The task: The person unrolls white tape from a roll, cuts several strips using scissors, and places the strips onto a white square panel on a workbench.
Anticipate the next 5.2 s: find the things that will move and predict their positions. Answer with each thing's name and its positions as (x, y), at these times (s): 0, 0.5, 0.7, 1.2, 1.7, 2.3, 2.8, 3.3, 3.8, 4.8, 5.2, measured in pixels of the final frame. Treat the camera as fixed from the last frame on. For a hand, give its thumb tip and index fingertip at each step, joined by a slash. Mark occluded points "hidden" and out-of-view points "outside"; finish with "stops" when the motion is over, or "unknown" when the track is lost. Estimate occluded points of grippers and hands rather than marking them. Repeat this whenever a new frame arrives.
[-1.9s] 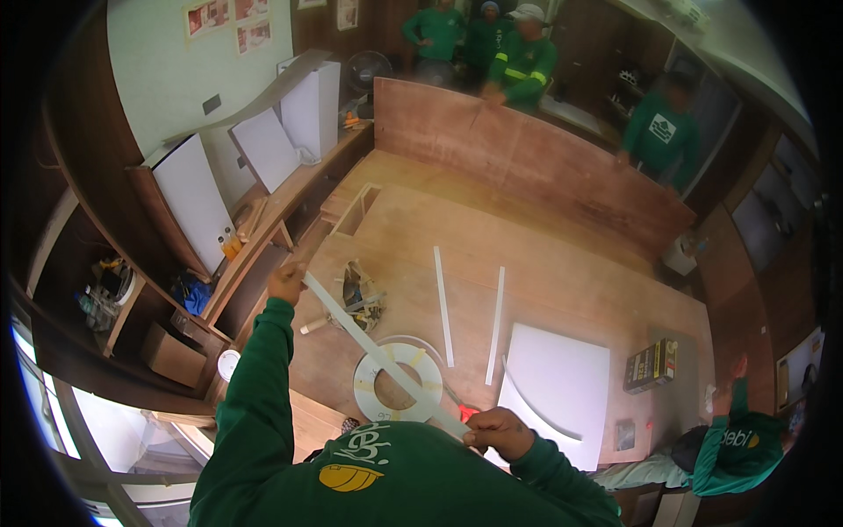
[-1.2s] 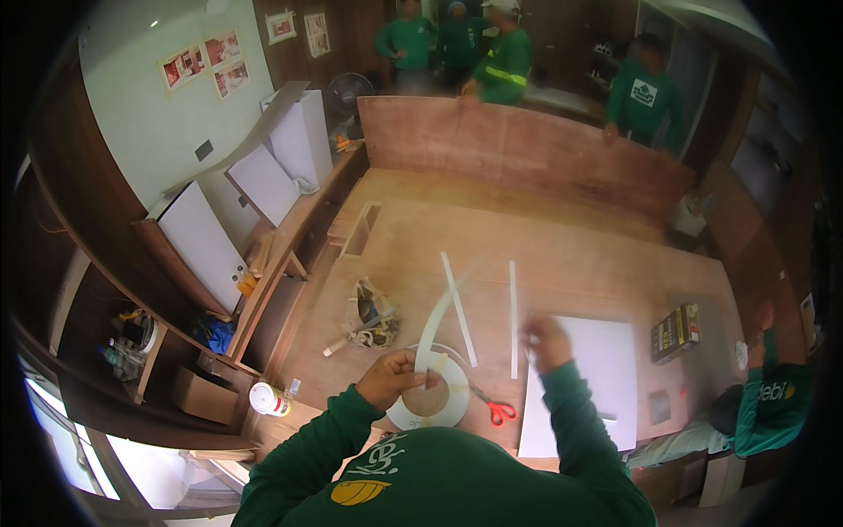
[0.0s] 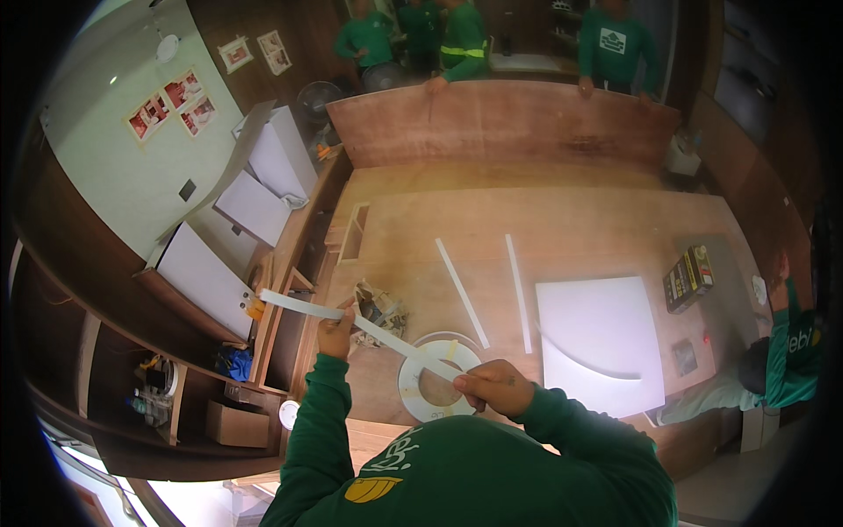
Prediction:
white tape strip: (369, 327) (395, 353) (392, 352) (498, 333) (479, 247) (476, 274) stops
white tape strip: (584, 365) (584, 365) (584, 365) (584, 365) (584, 365) (584, 365) (577, 364) (524, 312) (509, 283) stops
left hand: (350, 310)/(353, 300) (315, 304)/(317, 297) (309, 303)/(310, 295) (286, 317)/(296, 326) (336, 450)/(325, 436) (354, 503)/(347, 498) (335, 485)/(333, 483) (343, 491)/(340, 491) (353, 498)/(349, 503) stops
right hand: (458, 381)/(473, 405) (483, 393)/(504, 415) (483, 394)/(503, 416) (529, 356)/(527, 375) (496, 274)/(495, 273) (501, 346)/(508, 345) (572, 364)/(576, 356) (540, 330)/(541, 326) (472, 341)/(472, 340) (478, 360)/(478, 360) (481, 360)/(478, 359)

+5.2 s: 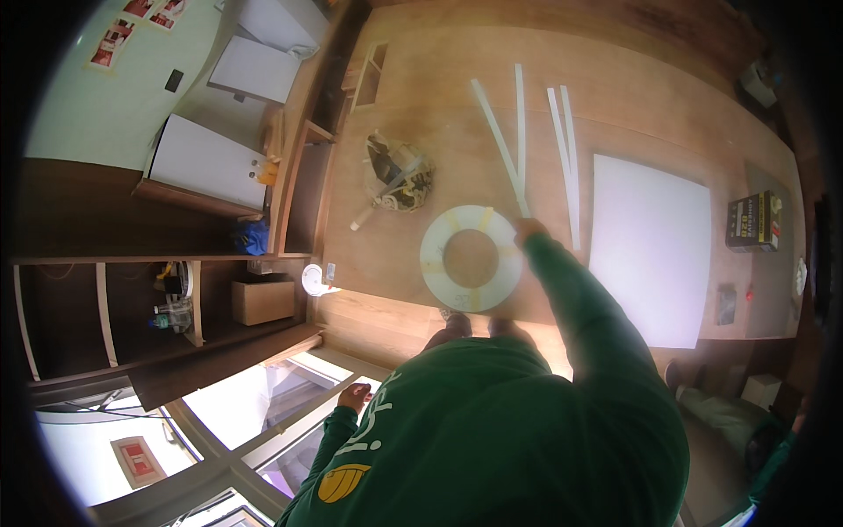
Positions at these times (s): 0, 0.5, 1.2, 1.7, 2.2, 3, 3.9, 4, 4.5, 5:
large roll of white tape: (470, 257) (469, 258) (469, 257) (464, 263) (467, 233) (413, 101) (408, 108) stops
left hand: (369, 387)/(369, 386) (376, 379)/(374, 380) (381, 381)/(381, 384) (352, 334)/(355, 340) (325, 311)/(328, 318) (333, 414)/(336, 421) (317, 319)/(319, 326) (315, 307)/(317, 299) (331, 212)/(333, 221) (404, 286)/(430, 269)
right hand: (518, 232)/(515, 229) (490, 247)/(507, 229) (493, 242)/(512, 218) (508, 254)/(526, 241) (517, 259)/(524, 272) (448, 106)/(462, 114) (490, 297)/(495, 296) (479, 333)/(490, 343) (447, 355)/(454, 362) (412, 292)/(413, 261)

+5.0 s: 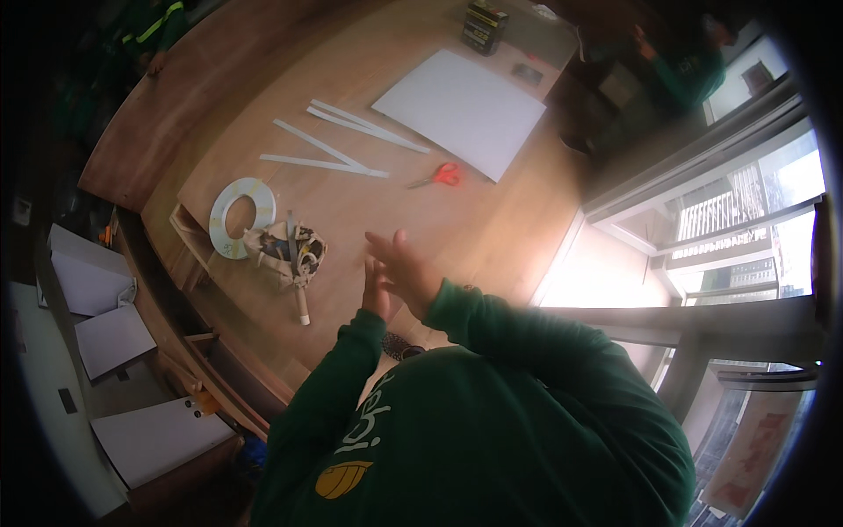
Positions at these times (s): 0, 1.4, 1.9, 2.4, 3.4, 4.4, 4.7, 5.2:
left hand: (386, 263)/(383, 244) (705, 206)/(696, 200) (708, 216)/(697, 211) (639, 213)/(625, 213) (445, 426)/(440, 427) (404, 434)/(394, 435) (430, 450)/(424, 454) (408, 455)/(403, 456)
right hand: (396, 237)/(369, 242) (545, 259)/(545, 265) (546, 259)/(547, 265) (551, 261)/(555, 262) (520, 234)/(522, 236) (464, 292)/(467, 287) (428, 298)/(433, 291) (418, 294)/(422, 290)

